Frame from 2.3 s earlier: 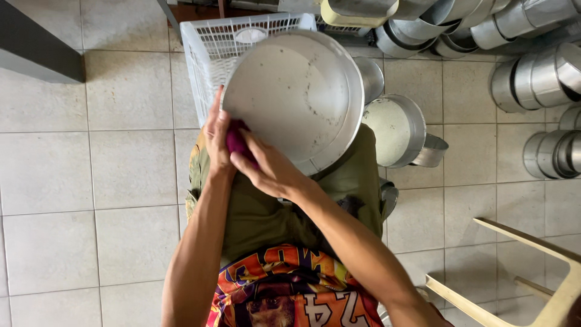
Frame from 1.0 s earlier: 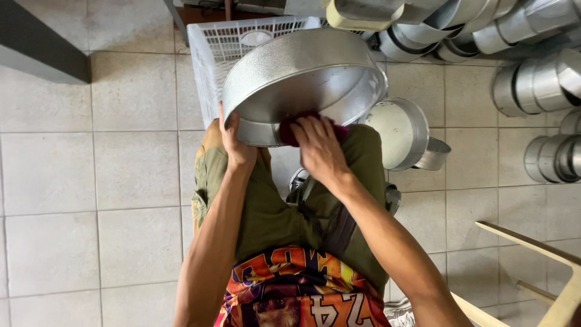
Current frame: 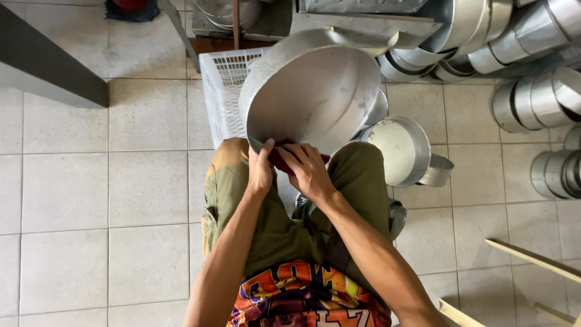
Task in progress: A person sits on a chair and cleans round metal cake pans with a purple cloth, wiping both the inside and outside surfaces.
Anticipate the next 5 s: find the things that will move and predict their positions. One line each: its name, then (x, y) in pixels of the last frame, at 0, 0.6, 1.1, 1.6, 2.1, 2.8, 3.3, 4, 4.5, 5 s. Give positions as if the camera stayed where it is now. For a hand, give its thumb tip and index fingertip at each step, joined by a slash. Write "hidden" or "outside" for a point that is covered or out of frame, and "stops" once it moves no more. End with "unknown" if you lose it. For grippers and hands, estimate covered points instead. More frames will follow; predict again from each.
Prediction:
large round metal cake pan: (310, 93) (311, 110) (316, 110) (317, 96) (324, 98) (312, 99) (321, 83) (317, 95) (321, 99) (321, 106)
purple cloth: (289, 156) (281, 159) (318, 156) (289, 154) (288, 152) (296, 139) (289, 144) (280, 145) (284, 147) (293, 141)
left hand: (278, 141)/(272, 130) (258, 142)/(254, 137) (267, 136)/(255, 114) (282, 147)/(268, 122) (276, 154)/(276, 131) (266, 151)/(265, 133) (297, 151)/(293, 142) (271, 145)/(256, 121) (274, 144)/(261, 120) (276, 154)/(266, 120)
right hand: (290, 175)/(279, 156) (275, 169)/(271, 157) (318, 168)/(307, 157) (290, 173)/(285, 148) (287, 170)/(282, 149) (304, 162)/(295, 143) (292, 161)/(284, 146) (289, 162)/(284, 144) (289, 168)/(284, 142) (305, 165)/(296, 141)

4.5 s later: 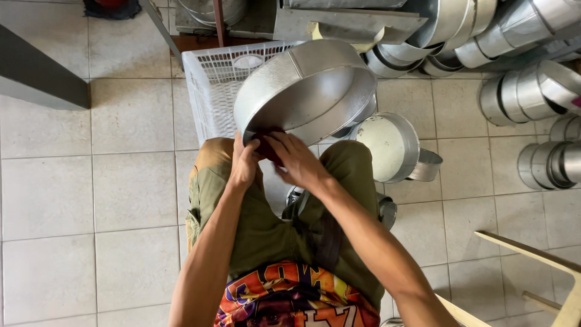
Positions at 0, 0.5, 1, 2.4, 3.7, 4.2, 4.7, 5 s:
large round metal cake pan: (305, 94) (305, 102) (301, 95) (310, 104) (295, 91) (295, 96) (283, 86) (302, 84)
purple cloth: (269, 145) (279, 138) (269, 143) (274, 151) (305, 118) (305, 120) (276, 142) (277, 151)
left hand: (258, 142)/(245, 118) (260, 152)/(249, 118) (251, 145)/(242, 126) (266, 147)/(258, 125) (258, 144)/(246, 126) (257, 145)/(248, 135) (249, 141)/(233, 118) (280, 147)/(256, 125)
right hand: (275, 166)/(268, 140) (292, 163)/(282, 138) (283, 155)/(271, 143) (269, 176)/(266, 143) (307, 136)/(301, 121) (304, 146)/(302, 122) (283, 156)/(271, 143) (271, 160)/(266, 146)

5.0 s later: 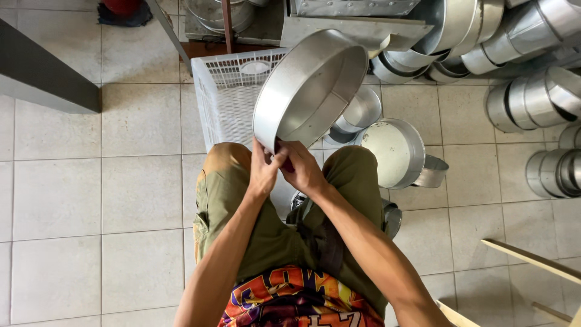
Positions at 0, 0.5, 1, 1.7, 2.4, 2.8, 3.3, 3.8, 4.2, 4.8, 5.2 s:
large round metal cake pan: (310, 91) (314, 105) (307, 102) (291, 87) (305, 102) (308, 102) (291, 86) (300, 105) (309, 106) (297, 101) (289, 115)
purple cloth: (285, 156) (292, 141) (310, 124) (278, 156) (306, 129) (279, 158) (297, 142) (306, 127) (278, 154) (344, 111) (336, 156)
left hand: (288, 153)/(264, 131) (278, 154)/(262, 133) (271, 154)/(257, 135) (269, 153)/(251, 134) (271, 160)/(257, 145) (270, 158)/(258, 144) (264, 153)/(237, 125) (261, 159)/(250, 140) (265, 154)/(256, 140) (262, 145)/(261, 140) (241, 141)/(223, 107)
right hand: (279, 165)/(274, 151) (300, 164)/(291, 138) (310, 146)/(305, 127) (283, 164)/(275, 151) (310, 152)/(301, 129) (277, 181)/(276, 151) (306, 152)/(295, 141) (311, 149)/(301, 128) (292, 181)/(277, 151) (352, 124)/(341, 112) (342, 171)/(329, 160)

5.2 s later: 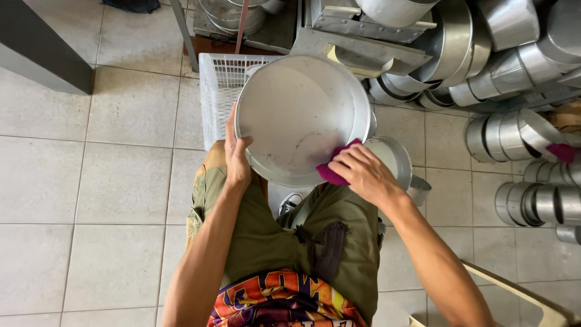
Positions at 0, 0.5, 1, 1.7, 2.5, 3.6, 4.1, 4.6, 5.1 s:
large round metal cake pan: (302, 120) (315, 153) (307, 149) (308, 149) (310, 147) (304, 150) (302, 155) stops
purple cloth: (339, 165) (326, 129) (268, 156) (300, 124) (291, 175) (381, 140) (318, 133) (297, 120) (264, 151)
left hand: (254, 139)/(238, 104) (267, 153)/(268, 114) (259, 159)/(260, 116) (259, 160)/(260, 117) (262, 153)/(259, 117) (250, 136)/(250, 135) (249, 128)/(257, 142) stops
right hand: (343, 180)/(332, 168) (315, 148)/(327, 123) (266, 181)/(255, 162) (283, 147)/(290, 118) (277, 217)/(281, 173) (396, 135)/(385, 127) (316, 143)/(321, 120) (290, 129)/(297, 103) (250, 174)/(258, 140)

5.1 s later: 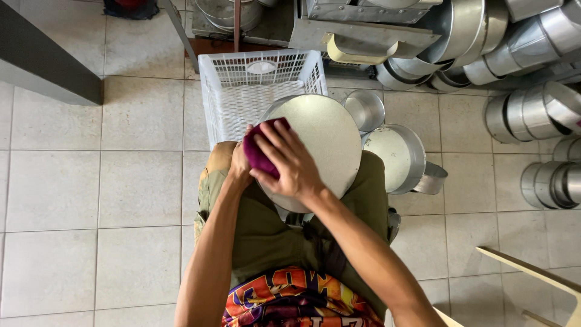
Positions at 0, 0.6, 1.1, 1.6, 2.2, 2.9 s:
purple cloth: (264, 147) (261, 140) (275, 152) (267, 157) (280, 151) (291, 167)
left hand: (250, 128)/(262, 140) (251, 132)/(259, 132) (251, 142)/(251, 125) (255, 120)/(261, 129) (249, 125)/(257, 131) (246, 130)/(252, 133)
right hand: (252, 171)/(257, 137) (250, 162)/(251, 136) (261, 175)/(260, 148) (259, 177)/(259, 152) (278, 168)/(275, 148) (280, 193)/(281, 168)

